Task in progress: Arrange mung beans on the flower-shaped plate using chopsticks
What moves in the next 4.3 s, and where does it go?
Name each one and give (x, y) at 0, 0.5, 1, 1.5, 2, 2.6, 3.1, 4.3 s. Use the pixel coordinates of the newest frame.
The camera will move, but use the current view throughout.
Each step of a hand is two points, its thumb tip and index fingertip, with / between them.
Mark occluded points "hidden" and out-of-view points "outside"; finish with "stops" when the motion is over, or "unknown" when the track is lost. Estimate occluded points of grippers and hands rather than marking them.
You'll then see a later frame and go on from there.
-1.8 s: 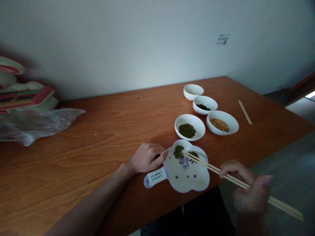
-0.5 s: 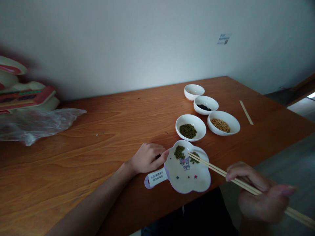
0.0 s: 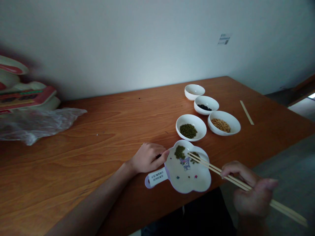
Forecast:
pair of wooden chopsticks: (239, 183) (243, 181) (247, 179) (233, 181) (231, 180) (242, 187) (244, 191) (249, 188)
right hand: (278, 186)/(224, 178) (299, 191)/(230, 178) (308, 187)/(235, 173) (267, 182)/(219, 176) (263, 179)/(217, 176) (294, 197)/(228, 184) (287, 195)/(228, 186) outside/(236, 184)

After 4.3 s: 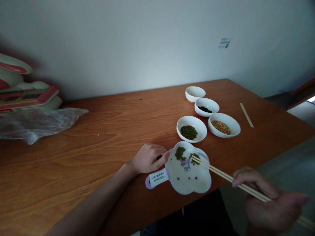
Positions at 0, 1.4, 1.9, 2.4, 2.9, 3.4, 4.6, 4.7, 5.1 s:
pair of wooden chopsticks: (249, 189) (241, 190) (251, 163) (242, 188) (239, 188) (248, 186) (238, 188) stops
right hand: (314, 206)/(236, 185) (282, 195)/(225, 186) outside/(243, 159) (291, 197)/(227, 182) (280, 194)/(223, 181) (314, 206)/(236, 181) (273, 195)/(220, 181) stops

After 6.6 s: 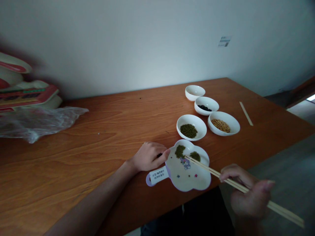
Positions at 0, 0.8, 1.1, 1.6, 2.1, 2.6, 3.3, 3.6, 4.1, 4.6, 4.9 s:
pair of wooden chopsticks: (237, 186) (234, 183) (246, 181) (255, 184) (236, 189) (237, 192) (233, 190) (233, 190) (232, 192) (235, 194) (238, 195)
right hand: (277, 190)/(222, 182) (272, 186)/(220, 179) (314, 198)/(235, 178) outside/(241, 180) (272, 192)/(220, 185) (267, 195)/(220, 189) (273, 197)/(218, 186) (268, 194)/(217, 186) (263, 195)/(216, 187) (266, 198)/(217, 189) (274, 202)/(220, 189)

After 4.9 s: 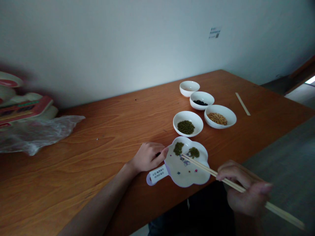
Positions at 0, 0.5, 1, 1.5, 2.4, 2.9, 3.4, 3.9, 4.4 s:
pair of wooden chopsticks: (235, 186) (248, 156) (246, 178) (232, 185) (239, 175) (235, 130) (228, 141) (226, 149) (218, 155)
right hand: (269, 190)/(218, 182) (312, 164)/(236, 151) (312, 184)/(234, 177) (272, 189)/(221, 184) (300, 186)/(234, 175) (289, 107)/(231, 130) (245, 122)/(222, 145) (212, 142)/(212, 161) (204, 147)/(207, 164)

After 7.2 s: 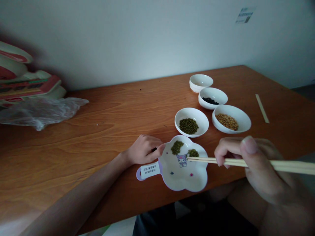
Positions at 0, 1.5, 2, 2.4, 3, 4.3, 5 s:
pair of wooden chopsticks: (247, 163) (230, 153) (226, 153) (233, 152) (224, 149) (233, 158) (209, 158)
left hand: (164, 149)/(155, 155) (164, 149)/(156, 155) (164, 149)/(156, 155) (164, 149)/(157, 155) (164, 148)/(156, 155) (153, 145)/(148, 159) (132, 170)/(132, 181)
right hand: (245, 145)/(225, 165) (225, 135)/(212, 158) (217, 137)/(207, 157) (228, 133)/(212, 156) (219, 131)/(207, 153) (272, 148)/(237, 160) (232, 144)/(218, 161)

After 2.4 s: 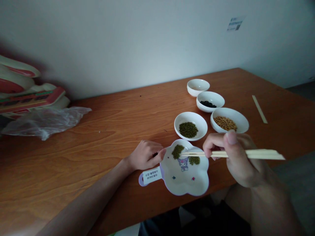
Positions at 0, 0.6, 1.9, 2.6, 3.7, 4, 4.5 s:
pair of wooden chopsticks: (229, 154) (221, 152) (232, 160) (209, 161) (207, 161) (209, 168) (186, 132)
left hand: (165, 153)/(158, 160) (165, 153)/(158, 159) (154, 150)/(150, 164) (134, 176)/(135, 187) (126, 173)/(131, 180) (127, 173)/(131, 170) (123, 183)/(132, 179)
right hand: (223, 137)/(211, 159) (215, 135)/(206, 156) (268, 149)/(235, 162) (231, 146)/(218, 163) (225, 148)/(212, 158) (232, 149)/(214, 166) (165, 122)/(179, 145)

